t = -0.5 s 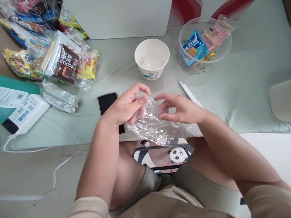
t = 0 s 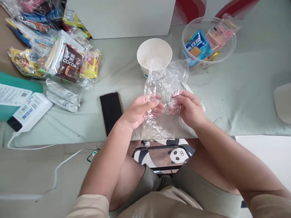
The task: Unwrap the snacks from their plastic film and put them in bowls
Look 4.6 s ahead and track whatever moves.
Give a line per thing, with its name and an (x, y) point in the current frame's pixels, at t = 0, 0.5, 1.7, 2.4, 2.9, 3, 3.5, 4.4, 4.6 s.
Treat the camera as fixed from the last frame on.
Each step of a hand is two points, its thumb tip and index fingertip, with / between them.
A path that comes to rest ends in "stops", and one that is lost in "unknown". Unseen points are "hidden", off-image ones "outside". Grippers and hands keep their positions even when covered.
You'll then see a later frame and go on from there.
clear plastic film: (164, 100) (169, 91) (164, 105) (163, 108) (170, 102) (167, 101) (178, 71) hidden hidden
left hand: (160, 97)/(158, 99) (154, 104)/(146, 83) (162, 106)/(156, 101) (156, 103)/(151, 96) (166, 109)/(168, 101) (162, 106)/(166, 99) (149, 96)/(148, 90) (113, 85)/(120, 95) (81, 77)/(95, 92)
right hand: (172, 96)/(172, 98) (189, 100)/(194, 79) (170, 102)/(170, 99) (170, 119)/(163, 108) (167, 106)/(175, 102) (168, 105)/(177, 97) (177, 71)/(183, 59) unknown

